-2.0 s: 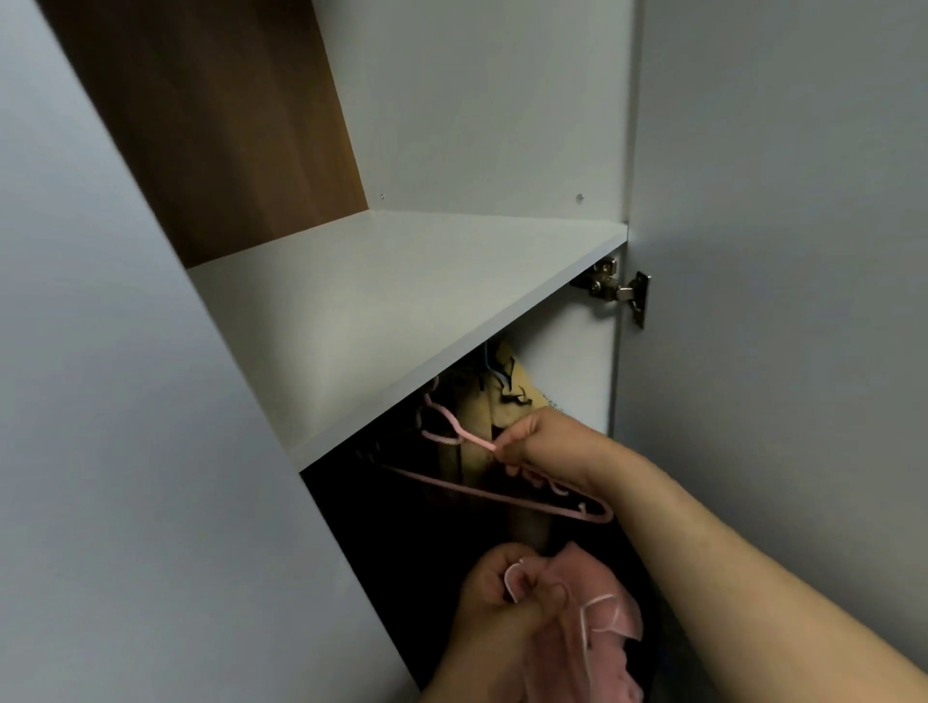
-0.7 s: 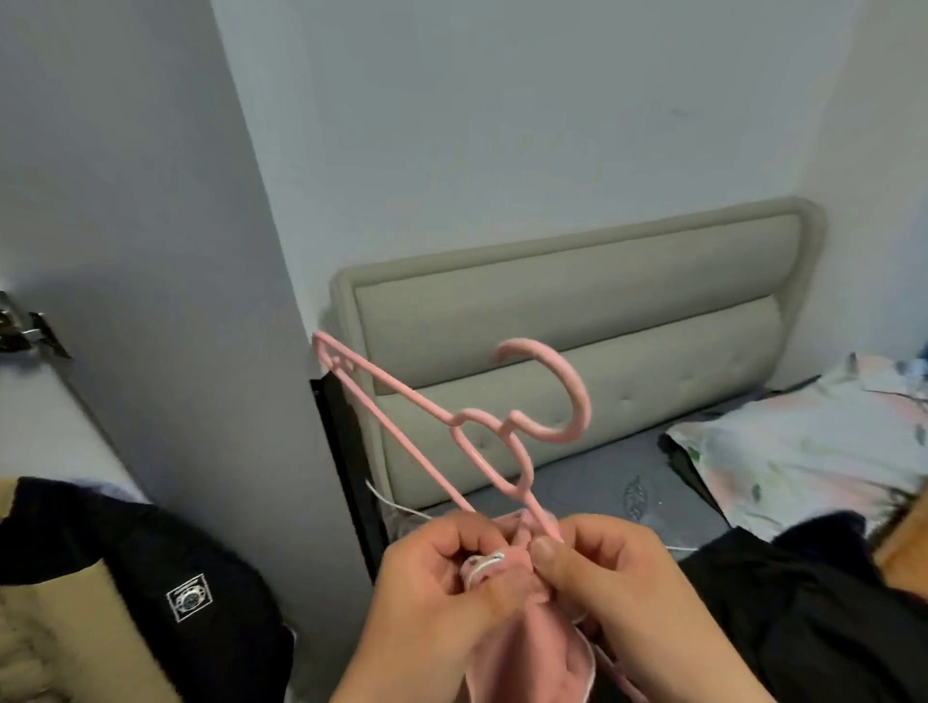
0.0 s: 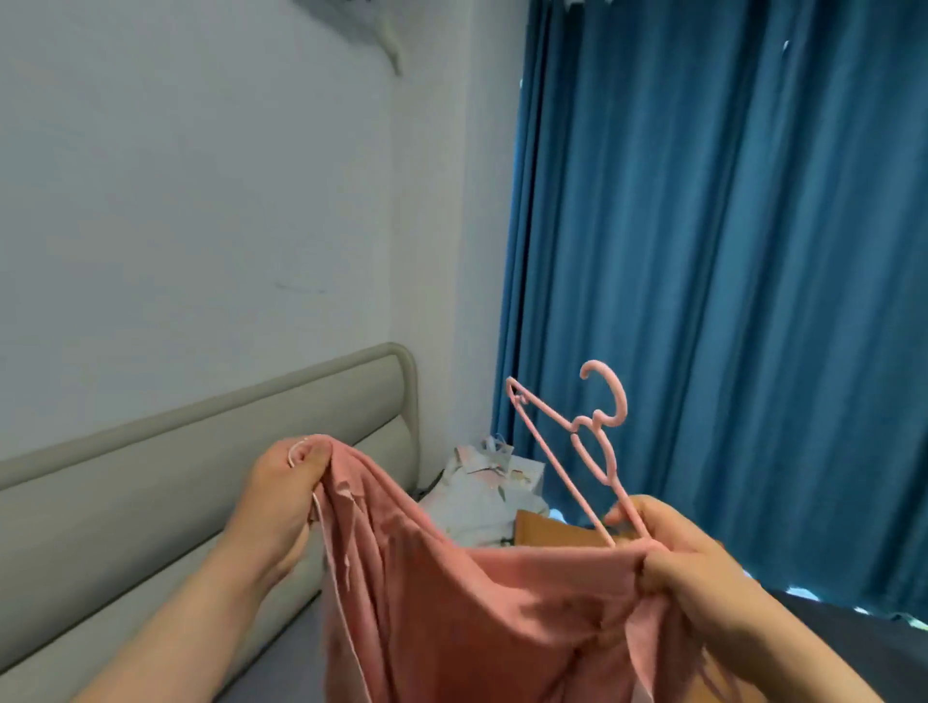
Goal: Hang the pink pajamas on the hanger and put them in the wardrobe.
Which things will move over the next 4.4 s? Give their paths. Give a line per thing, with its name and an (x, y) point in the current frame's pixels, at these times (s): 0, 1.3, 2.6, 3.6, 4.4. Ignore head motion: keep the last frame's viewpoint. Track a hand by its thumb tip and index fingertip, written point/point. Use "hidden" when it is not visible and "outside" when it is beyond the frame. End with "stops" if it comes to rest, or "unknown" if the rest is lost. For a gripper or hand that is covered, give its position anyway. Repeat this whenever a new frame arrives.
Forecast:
pink pajama shirt: (493, 631) (566, 591) (534, 493) (544, 481) (543, 488)
pink plastic hanger: (589, 464) (600, 318) (538, 321) (580, 315) (642, 360)
left hand: (322, 446)/(338, 448) (486, 273)/(463, 284) (476, 308)/(449, 313) (445, 259)/(433, 277) (382, 213)/(373, 224)
right hand: (643, 590)/(606, 545) (817, 396)/(668, 356) (707, 339)/(677, 333) (640, 315)/(686, 339) (713, 328)/(730, 335)

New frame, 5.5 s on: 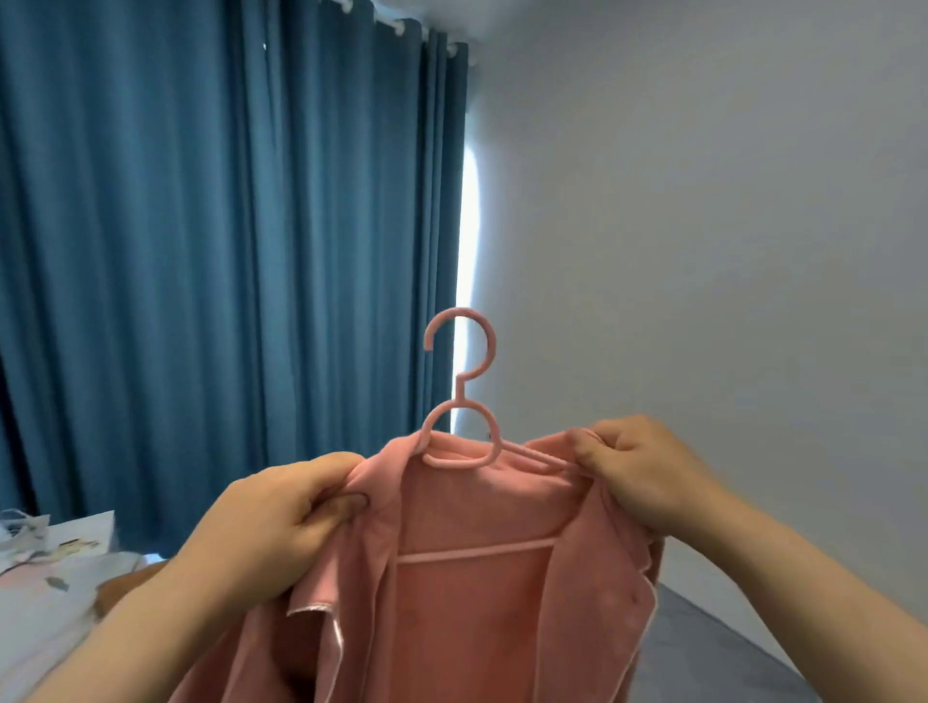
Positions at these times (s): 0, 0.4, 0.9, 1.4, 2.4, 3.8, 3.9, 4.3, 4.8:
pink pajama shirt: (464, 623) (601, 680) (714, 653) (878, 610) (795, 588) (566, 649) (561, 641) (539, 616) (544, 617)
pink plastic hanger: (461, 464) (583, 462) (720, 464) (853, 478) (743, 515) (520, 590) (521, 591) (498, 558) (497, 559)
left hand: (359, 498)/(373, 477) (486, 479)/(490, 483) (638, 470)/(636, 477) (783, 477)/(783, 472) (723, 532)/(715, 535) (500, 611)/(500, 620) (502, 609)/(501, 620) (478, 573)/(475, 583) (481, 572)/(474, 576)
right hand: (568, 429)/(582, 473) (728, 489)/(684, 467) (820, 499)/(805, 497) outside (795, 514)/(790, 515) (552, 590)/(550, 584) (550, 589)/(550, 583) (525, 553)/(528, 555) (521, 554)/(525, 557)

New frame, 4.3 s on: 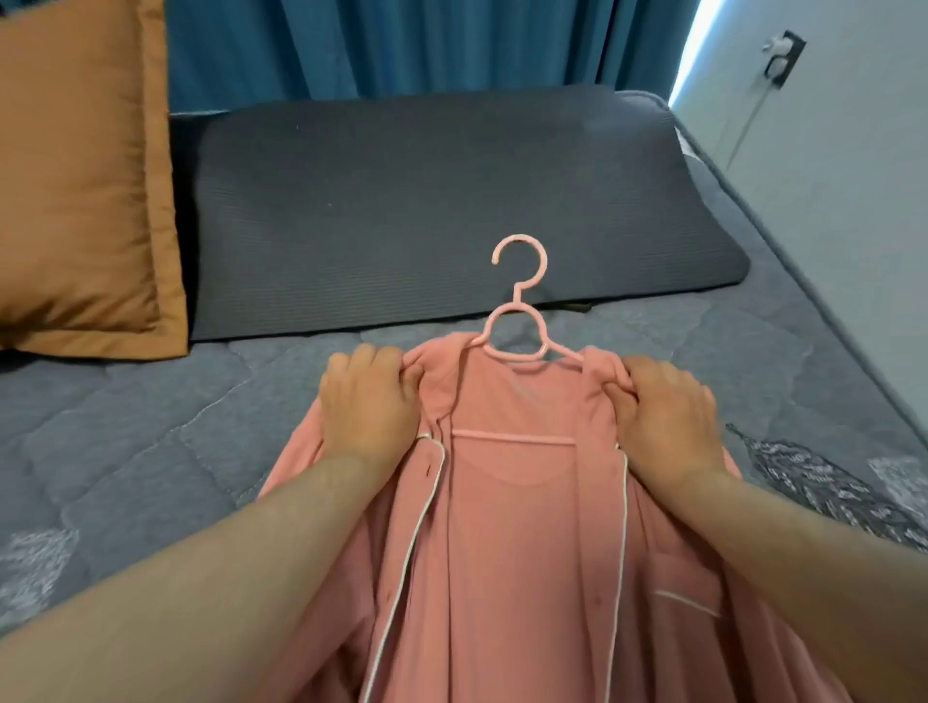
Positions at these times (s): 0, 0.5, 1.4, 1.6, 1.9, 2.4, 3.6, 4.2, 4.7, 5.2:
pink pajama shirt: (515, 594) (519, 622) (508, 664) (505, 638) (500, 581) (501, 545) (492, 547) (531, 610) (530, 652) (534, 661)
left hand: (406, 367)/(390, 389) (413, 372)/(400, 368) (441, 528)/(418, 476) (443, 527)/(432, 474) (446, 534)/(442, 484) (498, 421)/(494, 434) (512, 443)/(505, 460) (524, 560)/(540, 542) (520, 577)/(532, 581) (539, 596)/(563, 594)
right hand: (614, 385)/(624, 394) (607, 380)/(624, 390) (560, 527)/(557, 472) (551, 546)/(528, 489) (540, 457)/(526, 427) (500, 443)/(491, 447) (512, 433)/(513, 448) (547, 561)/(537, 560) (546, 576)/(538, 561) (540, 592)/(531, 589)

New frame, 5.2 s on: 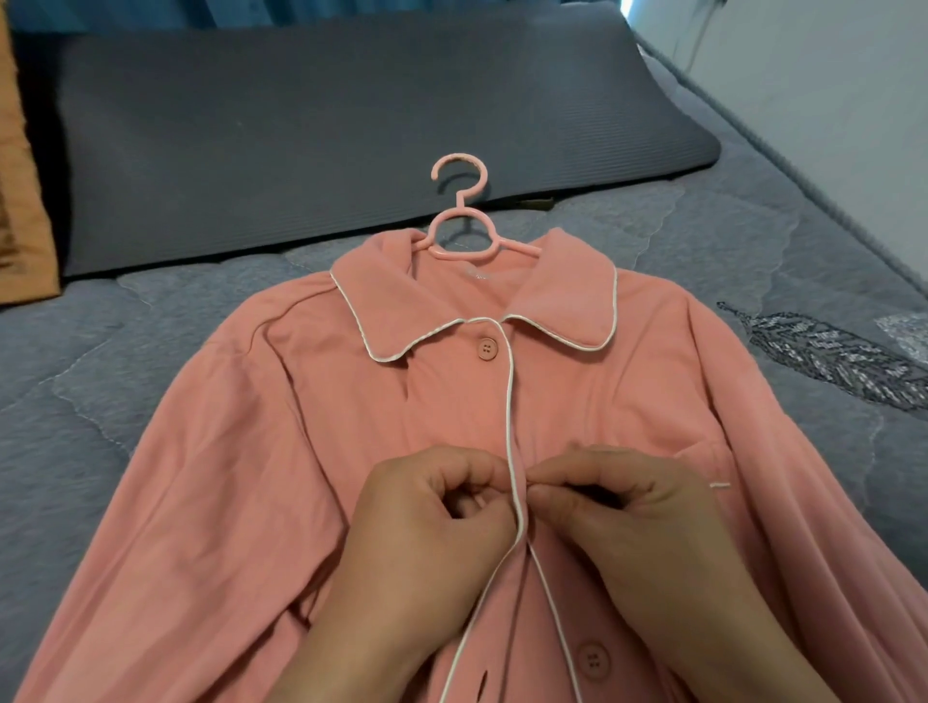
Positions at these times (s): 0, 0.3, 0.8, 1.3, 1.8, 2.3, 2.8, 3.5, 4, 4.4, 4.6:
pink pajama shirt: (522, 580) (537, 588) (542, 666) (545, 619) (535, 625) (534, 637) (539, 623) outside outside outside outside
left hand: (523, 503)/(551, 490) (533, 499)/(531, 477) (513, 607)/(518, 598) outside/(550, 690) outside (543, 684)/outside (557, 684)/outside outside outside outside outside
right hand: (523, 502)/(509, 491) (520, 483)/(515, 504) (598, 597)/(584, 595) outside/(586, 695) outside outside (589, 681)/outside outside outside outside outside

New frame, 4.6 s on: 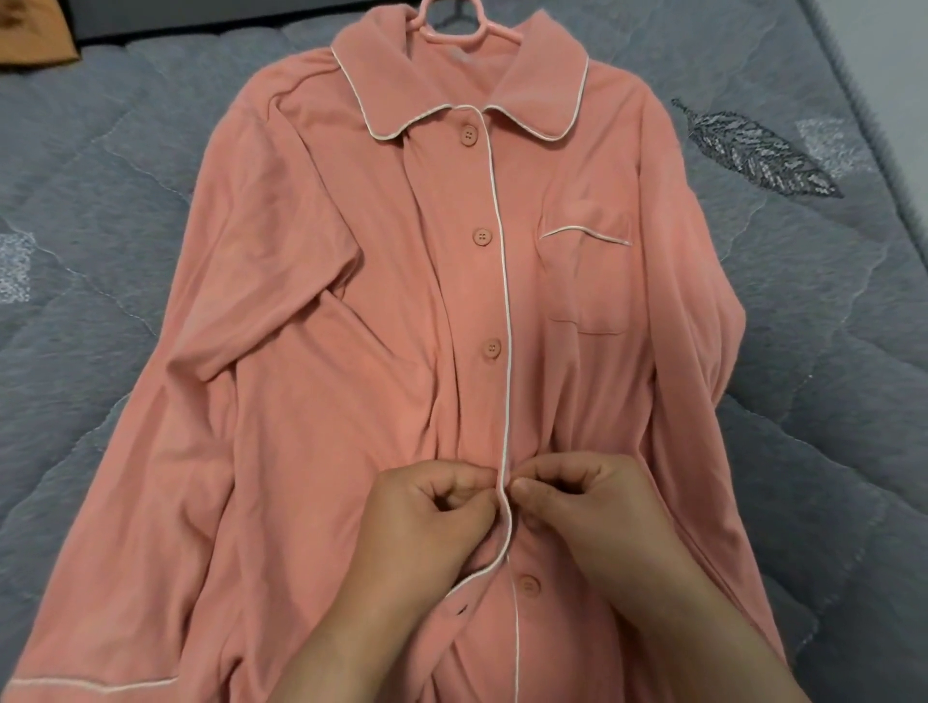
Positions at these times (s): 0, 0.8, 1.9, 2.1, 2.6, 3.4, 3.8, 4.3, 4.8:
pink pajama shirt: (467, 377) (473, 370) (458, 349) (453, 351) (463, 339) (463, 353) stops
left hand: (501, 492)/(504, 513) (514, 484)/(512, 487) (477, 460)/(489, 477) (480, 459)/(492, 473) (470, 486)/(477, 519) (503, 672)/(505, 665) (499, 636)/(509, 655) (488, 645)/(531, 659) (507, 622)/(512, 647)
right hand: (512, 484)/(501, 491) (522, 476)/(517, 470) (511, 457)/(512, 469) (511, 447)/(519, 468) (563, 492)/(555, 528) (533, 600)/(533, 614) (525, 628)/(523, 633) (530, 631)/(536, 631) (529, 597)/(537, 615)

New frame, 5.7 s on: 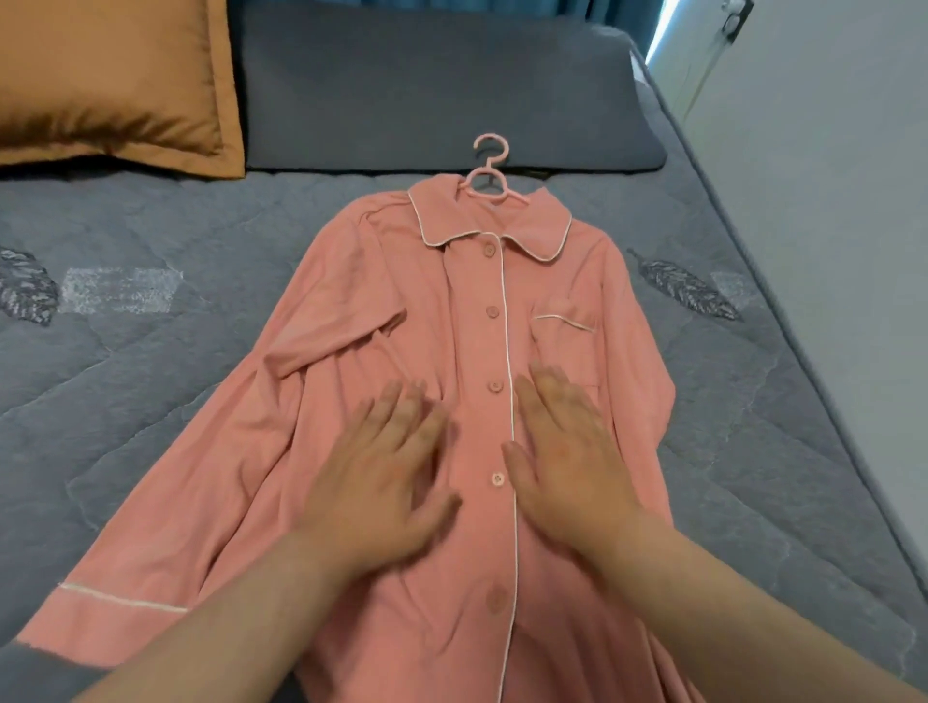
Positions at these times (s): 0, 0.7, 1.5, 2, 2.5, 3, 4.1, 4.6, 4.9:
pink pajama shirt: (476, 435) (476, 435) (481, 404) (483, 405) hidden hidden hidden hidden hidden
pink plastic hanger: (487, 196) (487, 196) (483, 209) (540, 125) hidden hidden hidden hidden hidden
left hand: (449, 497)/(436, 416) (474, 316)/(452, 273) (471, 333)/(450, 288) (442, 351)/(419, 312) unknown
right hand: (510, 440)/(518, 380) (495, 390)/(499, 353) (490, 211)/(505, 226) (564, 165)/(602, 178) unknown

